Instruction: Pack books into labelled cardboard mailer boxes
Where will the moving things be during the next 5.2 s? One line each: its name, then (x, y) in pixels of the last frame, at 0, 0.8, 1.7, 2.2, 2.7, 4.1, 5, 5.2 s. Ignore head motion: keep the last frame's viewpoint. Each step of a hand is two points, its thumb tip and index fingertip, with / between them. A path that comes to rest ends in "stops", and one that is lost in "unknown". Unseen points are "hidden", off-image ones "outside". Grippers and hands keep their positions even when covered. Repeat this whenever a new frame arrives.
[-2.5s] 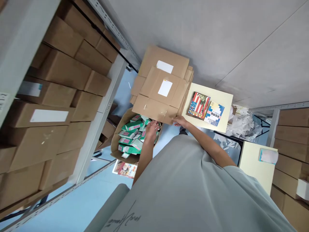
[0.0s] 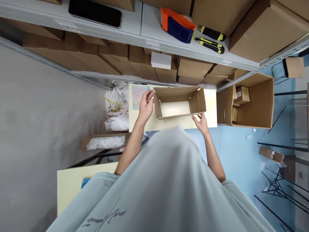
brown cardboard mailer box: (179, 102) (170, 93) (187, 98) (180, 98) (172, 101) (175, 94) (174, 95) (174, 96)
left hand: (155, 95)/(150, 91) (152, 106)/(152, 105) (166, 113)/(167, 111) (167, 102)/(154, 93) (163, 104)/(165, 103) (170, 96)/(165, 98) (169, 94)/(164, 95) (169, 97)/(165, 97)
right hand: (192, 115)/(195, 109) (200, 105)/(201, 105) (187, 97)/(185, 95) (192, 112)/(192, 106) (190, 109)/(196, 98) (187, 94)/(187, 93) (186, 90)/(186, 93) (187, 93)/(187, 95)

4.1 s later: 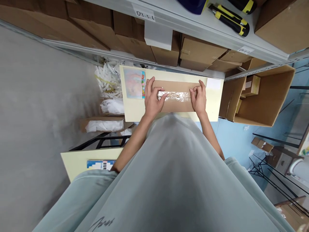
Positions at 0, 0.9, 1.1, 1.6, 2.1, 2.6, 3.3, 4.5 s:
orange and blue tape dispenser: (193, 5) (193, 5) (193, 5) (193, 5) (193, 5) outside (172, 86) (185, 120)
left hand: (170, 92)/(163, 92) (168, 87)/(163, 86) (168, 90)/(164, 89) (170, 90)/(166, 90) (169, 92)/(168, 92) outside (168, 101)/(165, 98) (164, 139)/(169, 132)
right hand: (190, 89)/(191, 87) (189, 83)/(189, 85) (190, 86)/(190, 88) (191, 87)/(192, 90) (193, 90)/(193, 91) outside (169, 101)/(170, 95) (186, 129)/(185, 125)

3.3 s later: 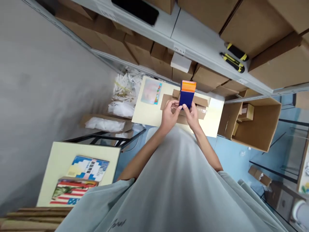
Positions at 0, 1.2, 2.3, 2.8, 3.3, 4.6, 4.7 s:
orange and blue tape dispenser: (187, 94) (192, 122) (197, 125) (197, 124) (197, 125) (195, 105) (193, 106)
left hand: (181, 105)/(179, 103) (182, 124)/(188, 118) (175, 131)/(186, 131) (176, 131)/(180, 132) (178, 129)/(181, 132) (173, 99)/(167, 102) (171, 100)/(167, 102)
right hand: (184, 104)/(183, 101) (192, 129)/(191, 127) (199, 128)/(197, 124) (196, 129)/(194, 124) (194, 130)/(193, 126) (195, 107)/(200, 107) (195, 107)/(199, 107)

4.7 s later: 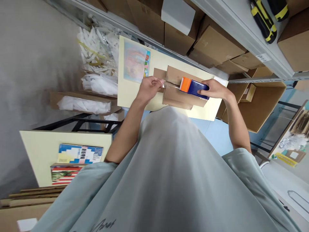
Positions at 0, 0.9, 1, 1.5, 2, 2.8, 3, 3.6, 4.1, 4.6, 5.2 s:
orange and blue tape dispenser: (194, 88) (191, 88) (190, 88) (187, 89) (188, 90) (223, 101) (219, 100) (220, 100) (214, 101) (235, 67) outside
left hand: (167, 81)/(161, 83) (166, 76)/(159, 80) (165, 75)/(158, 79) (163, 76)/(157, 79) (166, 80)/(161, 80) (166, 82)/(162, 82) (167, 83)/(163, 82) unknown
right hand: (198, 93)/(203, 93) (193, 92)/(197, 93) (193, 92)/(196, 93) (190, 93)/(195, 94) (188, 94)/(195, 94) (224, 105)/(226, 105) (220, 103)/(221, 103) (223, 104)/(222, 103) (212, 104)/(214, 103) (233, 79)/(233, 72) outside

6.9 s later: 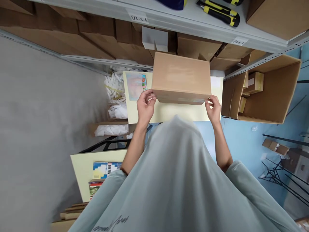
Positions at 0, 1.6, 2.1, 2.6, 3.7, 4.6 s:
brown cardboard mailer box: (181, 78) (177, 85) (175, 83) (177, 86) (191, 91) (191, 91)
colourful book in translucent sleeve: (137, 86) (137, 86) (137, 86) (137, 86) (136, 87) (150, 87)
right hand: (206, 100)/(204, 95) (193, 100)/(202, 91) (209, 93)/(205, 96) (209, 97)/(212, 96) (136, 93)/(144, 89) (152, 92)/(160, 91)

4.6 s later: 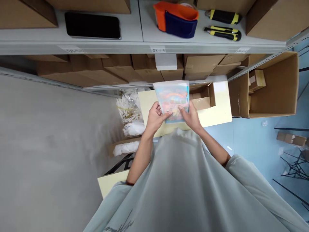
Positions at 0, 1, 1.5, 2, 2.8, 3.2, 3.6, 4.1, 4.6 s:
brown cardboard mailer box: (200, 97) (189, 99) (190, 105) (191, 103) (192, 107) stops
colourful book in translucent sleeve: (173, 101) (190, 102) (186, 109) (192, 107) (192, 107) hidden hidden hidden hidden
left hand: (172, 111)/(165, 104) (193, 113)/(194, 113) (191, 120)/(194, 119) (190, 118)/(184, 110) (187, 112)/(178, 101) (186, 106)/(177, 101) (179, 101)/(174, 103) (180, 103)/(177, 105) (174, 85)/(174, 86)
right hand: (178, 106)/(181, 103) (197, 99)/(191, 98) (192, 106)/(188, 103) (208, 96)/(204, 90) (208, 100)/(204, 99) (210, 100)/(209, 96) (206, 103)/(206, 100) (207, 102)/(205, 99) (209, 83)/(208, 76)

